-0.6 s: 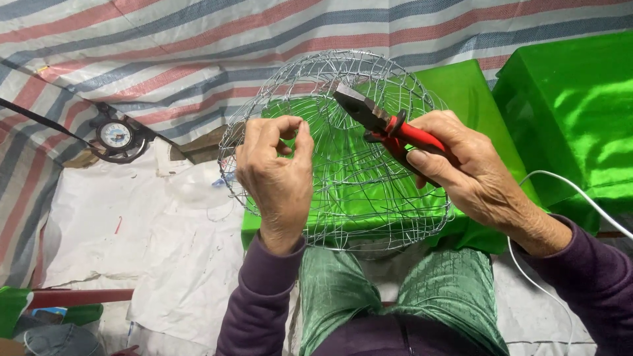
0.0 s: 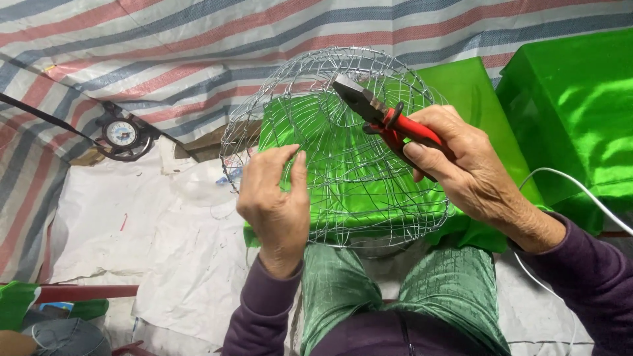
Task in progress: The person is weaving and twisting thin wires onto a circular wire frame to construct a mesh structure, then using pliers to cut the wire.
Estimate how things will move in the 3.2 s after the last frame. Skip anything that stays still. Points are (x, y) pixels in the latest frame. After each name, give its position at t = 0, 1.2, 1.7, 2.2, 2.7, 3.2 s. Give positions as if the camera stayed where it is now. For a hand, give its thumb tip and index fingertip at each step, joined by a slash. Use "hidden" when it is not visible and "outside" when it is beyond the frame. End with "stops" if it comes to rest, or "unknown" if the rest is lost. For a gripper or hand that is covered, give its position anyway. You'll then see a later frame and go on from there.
red-handled pliers: (386, 120) (390, 127) (393, 132) (407, 95) (428, 76) (451, 52)
left hand: (300, 153)/(293, 148) (321, 140)/(318, 139) (323, 129)/(320, 126) (323, 124)/(323, 127) (325, 106)/(310, 84) (325, 106)/(322, 82)
right hand: (409, 148)/(398, 133) (411, 151)/(402, 143) (417, 155)/(404, 148) (430, 112)/(404, 99) (448, 91)/(423, 79) (459, 87)/(447, 76)

